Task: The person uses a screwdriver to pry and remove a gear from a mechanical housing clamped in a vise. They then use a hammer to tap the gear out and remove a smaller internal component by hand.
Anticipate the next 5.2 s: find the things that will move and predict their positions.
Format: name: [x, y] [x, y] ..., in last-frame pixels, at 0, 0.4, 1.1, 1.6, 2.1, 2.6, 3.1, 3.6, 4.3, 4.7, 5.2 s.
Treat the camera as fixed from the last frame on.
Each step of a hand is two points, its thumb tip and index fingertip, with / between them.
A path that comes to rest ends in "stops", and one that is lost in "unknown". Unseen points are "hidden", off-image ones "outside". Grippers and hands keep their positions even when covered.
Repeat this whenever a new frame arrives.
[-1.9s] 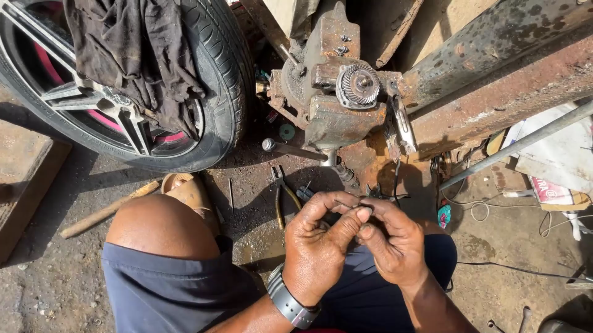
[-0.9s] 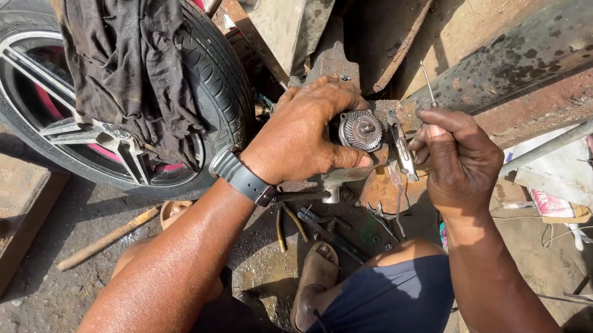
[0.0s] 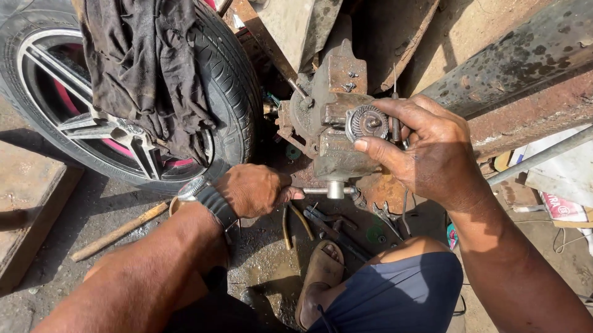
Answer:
small thin black-handled screwdriver: [396, 111] [398, 99] [391, 93] [447, 93] [384, 211] hidden hidden hidden hidden hidden [427, 200]
metal vise handle rod: [313, 191] [357, 196] [310, 190] [389, 191] [357, 199] [359, 196] [360, 196] [346, 197] [288, 194] [368, 197] [306, 193]
left hand: [296, 197]/[264, 200] [361, 224]/[317, 223] [316, 216]/[289, 184] [386, 255]/[388, 181] [348, 162]/[351, 79] [376, 158]/[385, 109] [394, 160]/[373, 103] [390, 153]/[376, 111] [261, 154]/[254, 148] [450, 239]/[448, 180] [329, 209]/[309, 182]
right hand: [362, 145]/[376, 104] [371, 133]/[377, 113] [377, 124]/[375, 115] [425, 124]/[424, 105] [395, 181]/[397, 164] [381, 192]/[382, 177] [384, 195]/[384, 180] [344, 195]/[349, 178] [308, 207]/[297, 188] [386, 240]/[396, 244] [420, 213]/[415, 205]

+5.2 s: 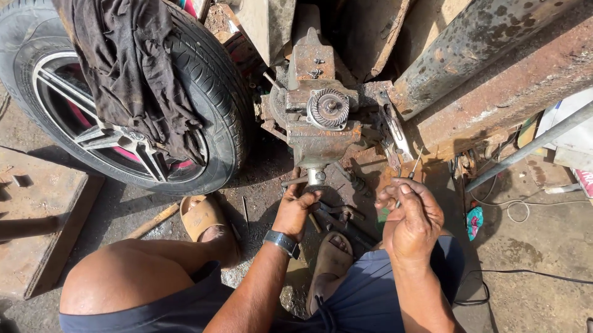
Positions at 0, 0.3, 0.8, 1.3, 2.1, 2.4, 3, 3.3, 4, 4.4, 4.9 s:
small thin black-handled screwdriver: [410, 178] [396, 189] [411, 190] [432, 153] [367, 117] [374, 117] [378, 120] [376, 120] [376, 125] [367, 114] [364, 113]
metal vise handle rod: [298, 181] [298, 182] [286, 182] hidden hidden hidden hidden hidden hidden [314, 146] hidden
left hand: [320, 195]/[301, 171] [285, 177]/[298, 182] [238, 173]/[249, 174] [311, 146]/[275, 92] [339, 132]/[331, 85] [335, 131]/[332, 85] [347, 129]/[325, 93] [342, 131]/[333, 81] [340, 130]/[330, 75] [343, 125]/[330, 97] [346, 129]/[326, 95]
right hand: [404, 192]/[399, 183] [389, 195]/[382, 190] [402, 203]/[398, 194] [429, 166]/[436, 136] [381, 132]/[375, 115] [389, 132]/[383, 114] [390, 138]/[385, 119] [387, 131]/[382, 117] [380, 131]/[380, 120] [376, 117]/[370, 110] [376, 116]/[365, 112]

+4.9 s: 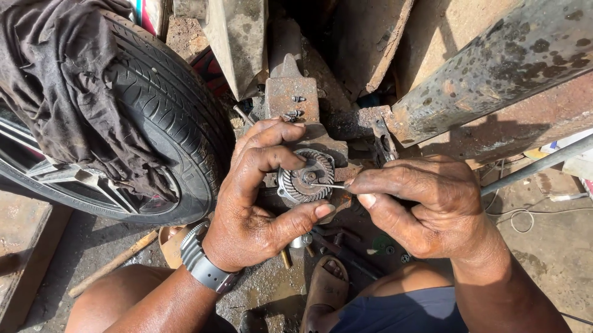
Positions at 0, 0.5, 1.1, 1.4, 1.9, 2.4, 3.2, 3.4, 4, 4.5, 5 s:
small thin black-handled screwdriver: [348, 188] [352, 197] [337, 203] [357, 199] [343, 195] [349, 180] [343, 185] [343, 179] [326, 184] [331, 180] [334, 183]
bevel gear in metal housing: [308, 176] [296, 180] [288, 183] [288, 185] [292, 185] [292, 185] [286, 187] [292, 184] [292, 183] [297, 182] [299, 182]
left hand: [325, 210]/[297, 166] [319, 215]/[304, 149] [317, 222]/[295, 152] [317, 216]/[301, 156] [320, 217]/[307, 169] [318, 218]/[308, 172] [312, 221]/[296, 158] [318, 217]/[297, 152] [318, 218]/[300, 151] [322, 215]/[303, 151] [321, 216]/[305, 152]
right hand: [366, 191]/[350, 187] [365, 209]/[361, 199] [353, 217]/[342, 207] [376, 219]/[364, 198] [364, 216]/[352, 194] [372, 202]/[355, 177] [365, 200]/[351, 179] [383, 214]/[346, 180] [351, 200]/[335, 179] [364, 200]/[339, 179] [356, 199]/[340, 180]

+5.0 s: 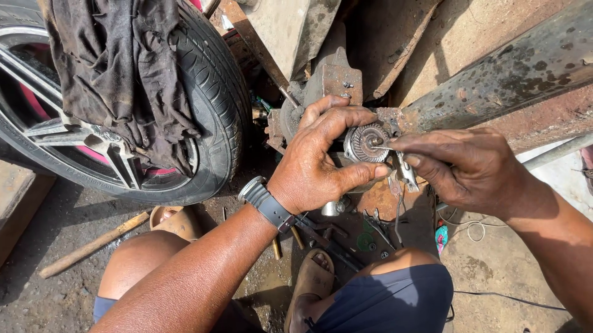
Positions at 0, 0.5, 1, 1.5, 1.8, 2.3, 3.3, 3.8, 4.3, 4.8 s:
left hand: [380, 174]/[370, 122] [382, 176]/[371, 119] [381, 176]/[369, 121] [381, 181]/[377, 116] [378, 176]/[372, 126] [383, 176]/[372, 136] [382, 175]/[375, 134] [385, 173]/[377, 119] stops
right hand: [409, 162]/[397, 146] [408, 137]/[408, 134] [392, 153]/[393, 144] [385, 154]/[388, 160] [398, 158]/[393, 146] [420, 164]/[387, 145] [419, 170]/[392, 144] [426, 169]/[410, 153] [399, 157]/[404, 145] [411, 173]/[389, 143]

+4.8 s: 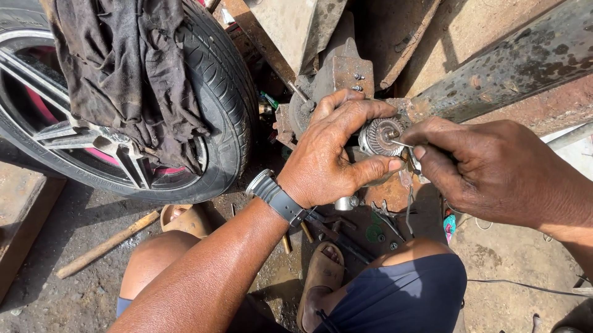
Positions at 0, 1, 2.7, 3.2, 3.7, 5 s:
small thin black-handled screwdriver: [410, 146] [401, 144] hidden [495, 257] hidden [413, 279]
large flathead screwdriver with pale handle: hidden hidden [197, 215] [194, 215] hidden [412, 280]
left hand: [399, 168]/[391, 111] [394, 164]/[395, 119] [200, 225]/[198, 221] [190, 223]/[188, 222] [192, 220]/[190, 211] [419, 262]/[418, 251]
right hand: [426, 166]/[401, 136] [430, 155]/[408, 146] unknown

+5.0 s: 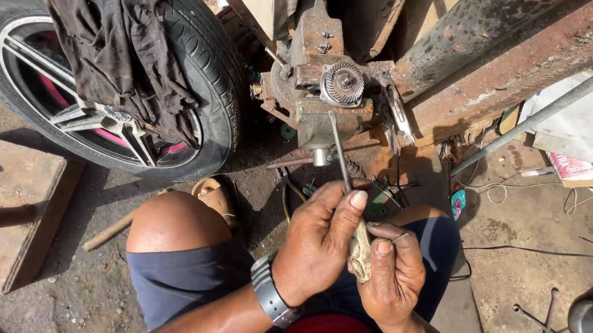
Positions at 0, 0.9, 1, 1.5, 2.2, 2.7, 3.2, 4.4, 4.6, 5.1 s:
small thin black-handled screwdriver: [374, 225] [429, 202] [442, 187] hidden hidden [378, 87] [363, 91] stops
large flathead screwdriver with pale handle: [355, 213] [358, 183] [364, 181] [366, 174] [353, 140] [344, 153] [338, 156] [330, 146] stops
left hand: [355, 193]/[365, 190] [356, 168]/[369, 160] [359, 165]/[370, 156] [358, 160]/[359, 155] [381, 208]/[397, 214] [388, 212]/[381, 231] [374, 207]/[360, 216] [343, 190]/[352, 208] [330, 185]/[350, 209] [327, 187]/[348, 210]
right hand: [382, 246]/[372, 234] [432, 203]/[421, 179] [452, 189]/[434, 167] [414, 226]/[409, 231] [408, 237]/[397, 216] [397, 95]/[385, 81] [398, 114]/[375, 90] [395, 99]/[376, 88] [391, 102]/[373, 86] [394, 111]/[372, 87]

